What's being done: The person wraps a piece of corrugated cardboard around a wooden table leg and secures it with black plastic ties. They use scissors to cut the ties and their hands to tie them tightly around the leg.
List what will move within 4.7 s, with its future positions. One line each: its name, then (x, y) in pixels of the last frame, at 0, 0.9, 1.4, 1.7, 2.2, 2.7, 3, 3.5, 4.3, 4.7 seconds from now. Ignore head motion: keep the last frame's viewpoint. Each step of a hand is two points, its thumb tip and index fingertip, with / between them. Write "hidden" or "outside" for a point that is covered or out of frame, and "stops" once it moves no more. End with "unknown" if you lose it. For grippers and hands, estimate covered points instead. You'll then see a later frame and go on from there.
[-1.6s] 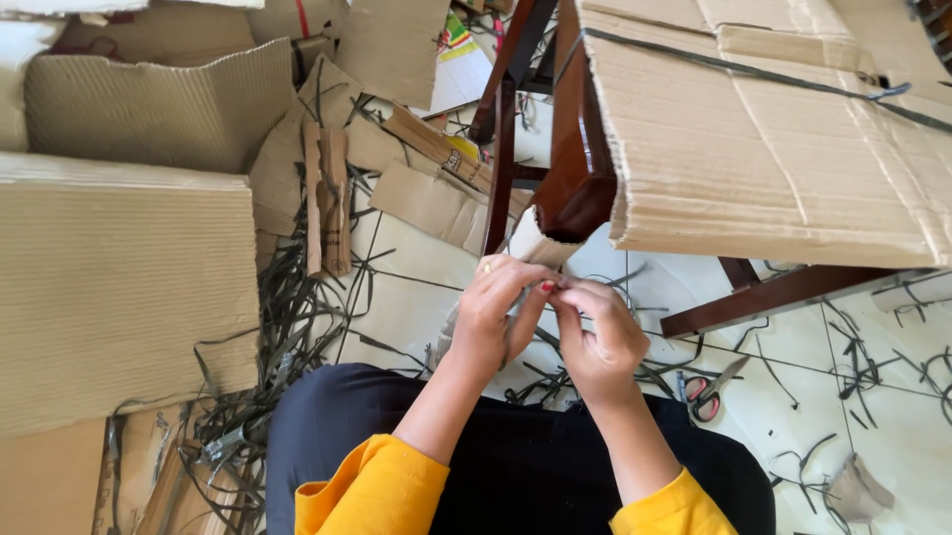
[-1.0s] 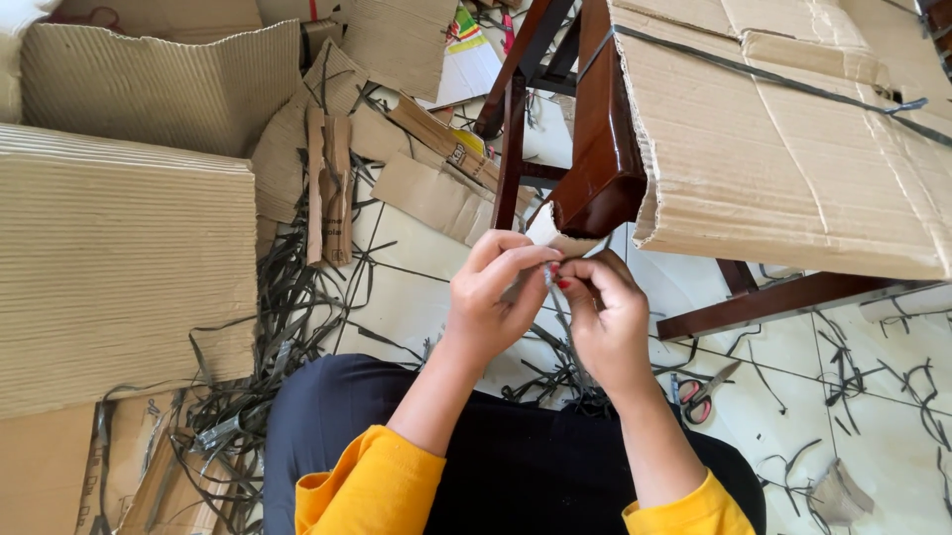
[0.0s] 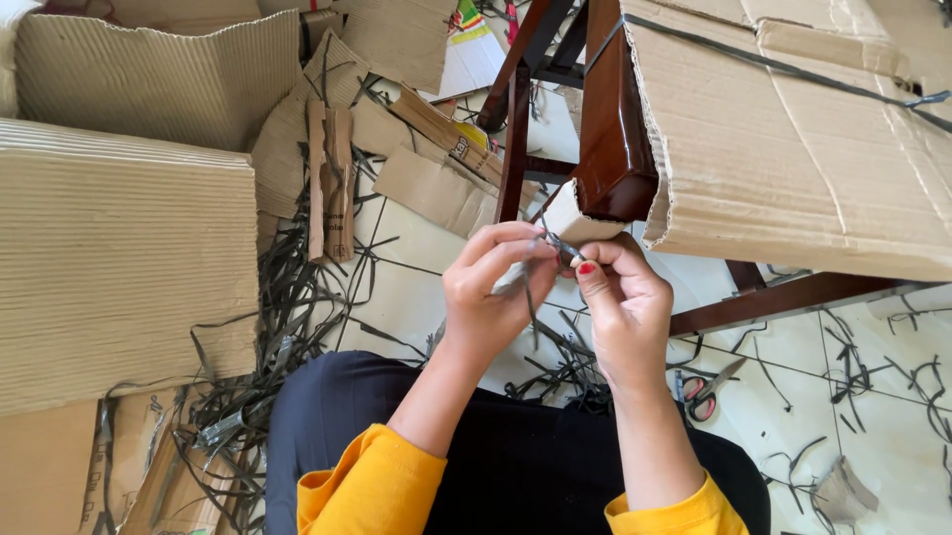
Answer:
long black plastic tie: (559, 245) (553, 243) (543, 240) (539, 238) (559, 253) (560, 256) (556, 240) (548, 229) (545, 253) (543, 248)
left hand: (554, 251)/(552, 256) (458, 174)/(467, 176) (455, 158)/(468, 161) (460, 195)/(489, 190) (553, 246)/(549, 254) (562, 261)/(563, 260) (560, 255)/(555, 257) (547, 228)/(544, 235) (541, 258)/(515, 239) (533, 259)/(524, 244)
right hand: (585, 261)/(578, 267) (592, 267)/(587, 282) (590, 291)/(591, 315) (575, 272)/(572, 291) (565, 272)/(567, 285) (547, 305)/(558, 327) (558, 268)/(581, 238) (553, 245)/(542, 250) stops

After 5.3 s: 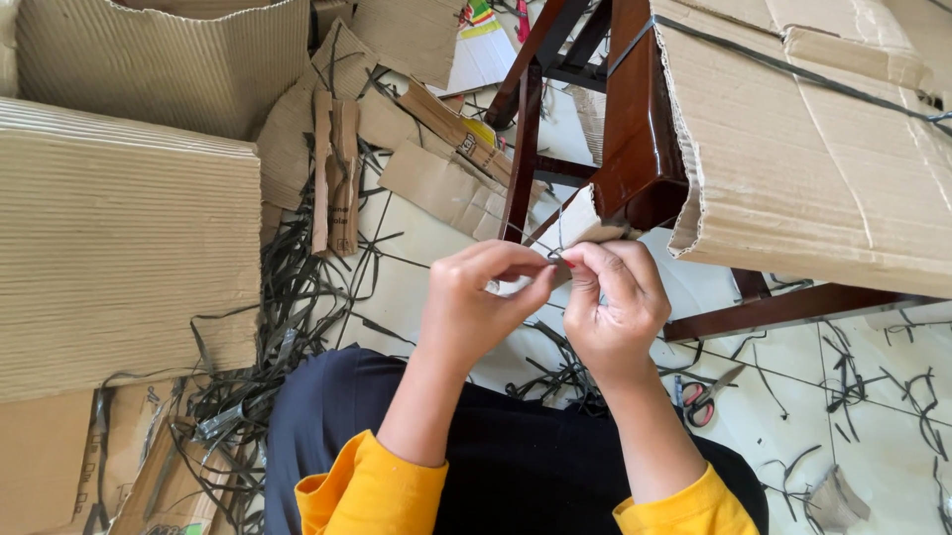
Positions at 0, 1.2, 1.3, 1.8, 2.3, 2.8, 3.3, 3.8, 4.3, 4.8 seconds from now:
left hand: (547, 266)/(544, 264) (563, 253)/(563, 251) (563, 253)/(563, 252) (546, 252)/(558, 256) (541, 251)/(555, 245) (565, 252)/(562, 245) (571, 253)/(564, 250) (565, 247)/(571, 246) (528, 241)/(546, 249) (520, 236)/(534, 243)
right hand: (571, 245)/(564, 248) (572, 251)/(568, 255) (572, 248)/(567, 254) (573, 250)/(567, 257) (575, 247)/(569, 253) (574, 247)/(567, 253) (570, 247)/(565, 254) (574, 249)/(570, 258) (595, 254)/(591, 266) (616, 309)/(619, 311)

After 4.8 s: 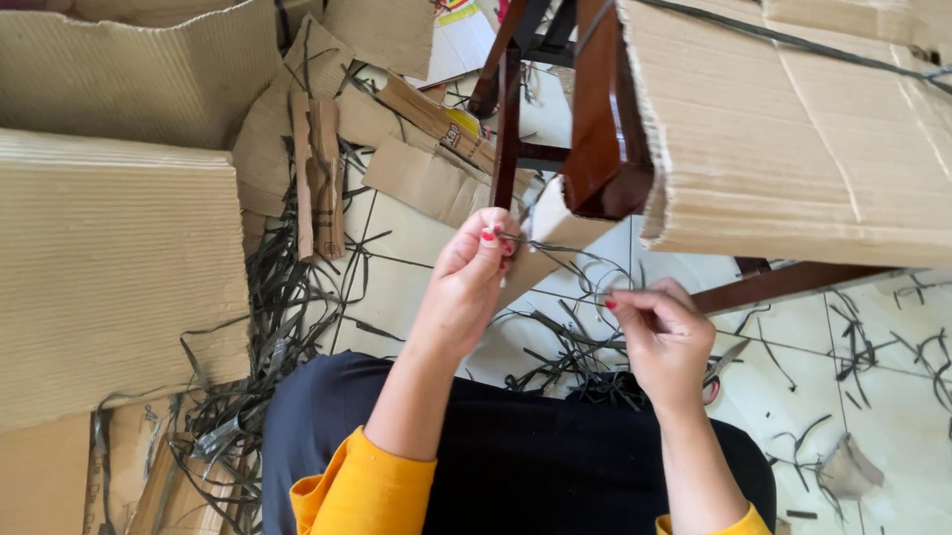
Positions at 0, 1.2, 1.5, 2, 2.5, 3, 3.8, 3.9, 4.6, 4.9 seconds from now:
scissors with black and red handles: (714, 373) (737, 370) (733, 368) (741, 369) (600, 412) (608, 412) (556, 373) (562, 374) (731, 441) (791, 443)
long black plastic tie: (547, 248) hidden hidden (537, 247) (537, 247) (523, 254) (509, 262) (515, 261) (517, 248) (517, 248)
left hand: (497, 228)/(512, 235) (503, 428)/(501, 416) (513, 426)/(510, 416) (545, 432)/(543, 427) (466, 269)/(465, 284) (541, 272)/(538, 308) (501, 311)/(499, 349) (511, 318)/(507, 355) (557, 364)/(564, 315) (590, 425)/(620, 410)
right hand: (606, 296)/(608, 298) (696, 374)/(698, 392) (688, 367)/(693, 383) (722, 375)/(689, 372) (599, 480)/(570, 459) (591, 440)/(583, 453) (602, 432)/(574, 435) (603, 440)/(578, 438) (696, 476)/(687, 464) (743, 468)/(734, 469)

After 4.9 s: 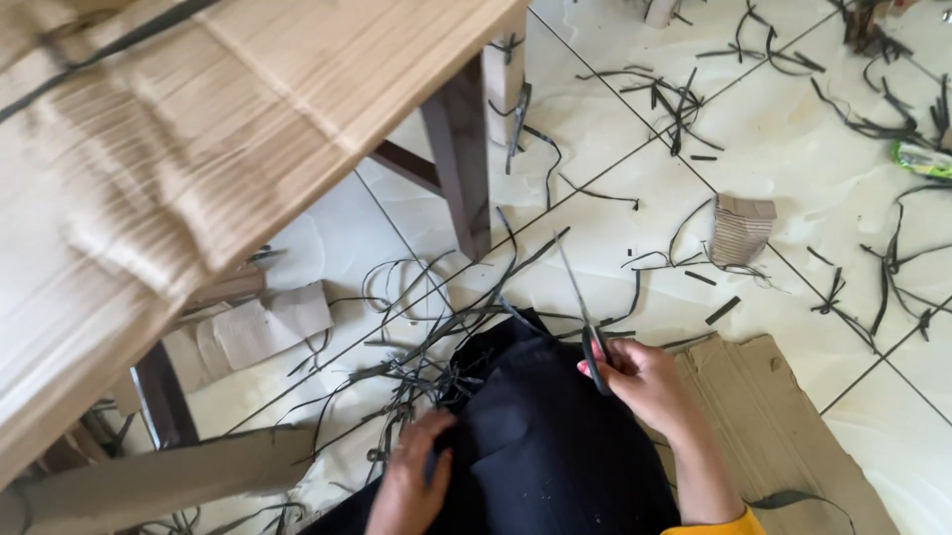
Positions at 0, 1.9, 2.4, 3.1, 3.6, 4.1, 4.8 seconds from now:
short black plastic tie: hidden (538, 254) (430, 450) (270, 490) (225, 393) (210, 426) (193, 472)
left hand: (436, 451)/(449, 416) (461, 414)/(468, 376) (426, 479)/(458, 470) (187, 531)/(194, 533) (92, 491)/(92, 467) (185, 446)/(187, 423) (202, 484)/(208, 477)
right hand: (585, 369)/(587, 369) (549, 318)/(550, 303) (473, 432)/(461, 348) (342, 461)/(339, 448) (295, 362)/(284, 357) (271, 380)/(280, 392) (189, 491)/(224, 411)

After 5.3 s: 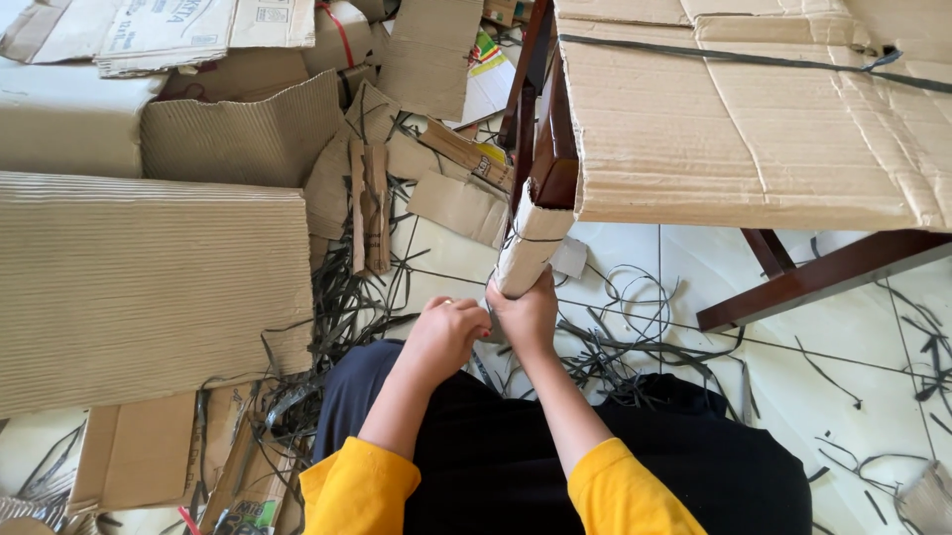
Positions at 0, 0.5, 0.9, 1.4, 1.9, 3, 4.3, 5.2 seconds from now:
short black plastic tie: (488, 309) (519, 312) (527, 329) (533, 308) (512, 298) (494, 316) (512, 301) (513, 300)
left hand: (487, 329)/(482, 332) (515, 338)/(511, 337) (524, 331)/(524, 331) (521, 317)/(532, 308) (506, 299)/(504, 285) (490, 311)/(492, 318) (490, 297)/(492, 318) (503, 313)/(504, 307)
right hand: (491, 287)/(531, 267) (530, 309)/(534, 290) (529, 339)/(527, 336) (523, 316)/(526, 314) (516, 302)/(521, 303) (504, 315)/(505, 313) (532, 311)/(530, 324) (484, 322)/(490, 335)

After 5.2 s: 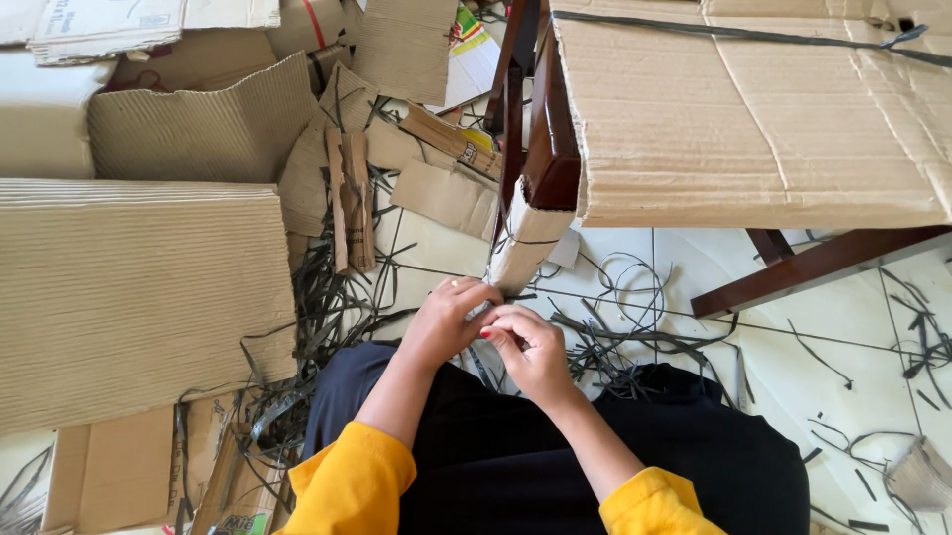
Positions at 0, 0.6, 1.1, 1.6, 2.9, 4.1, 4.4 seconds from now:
black plastic strip: hidden hidden hidden hidden hidden (464, 362) (488, 334)
left hand: (498, 311)/(499, 305) (495, 298)/(489, 298) (494, 307)/(492, 280) (492, 300)/(484, 290) (485, 287)/(469, 285) (529, 454)/(524, 451) (543, 427)/(535, 418)
right hand: (479, 324)/(486, 337) (510, 299)/(502, 294) (510, 288)/(513, 290) (510, 299)/(502, 293) (528, 295)/(527, 297) (496, 400)/(494, 392) (548, 370)/(542, 369)

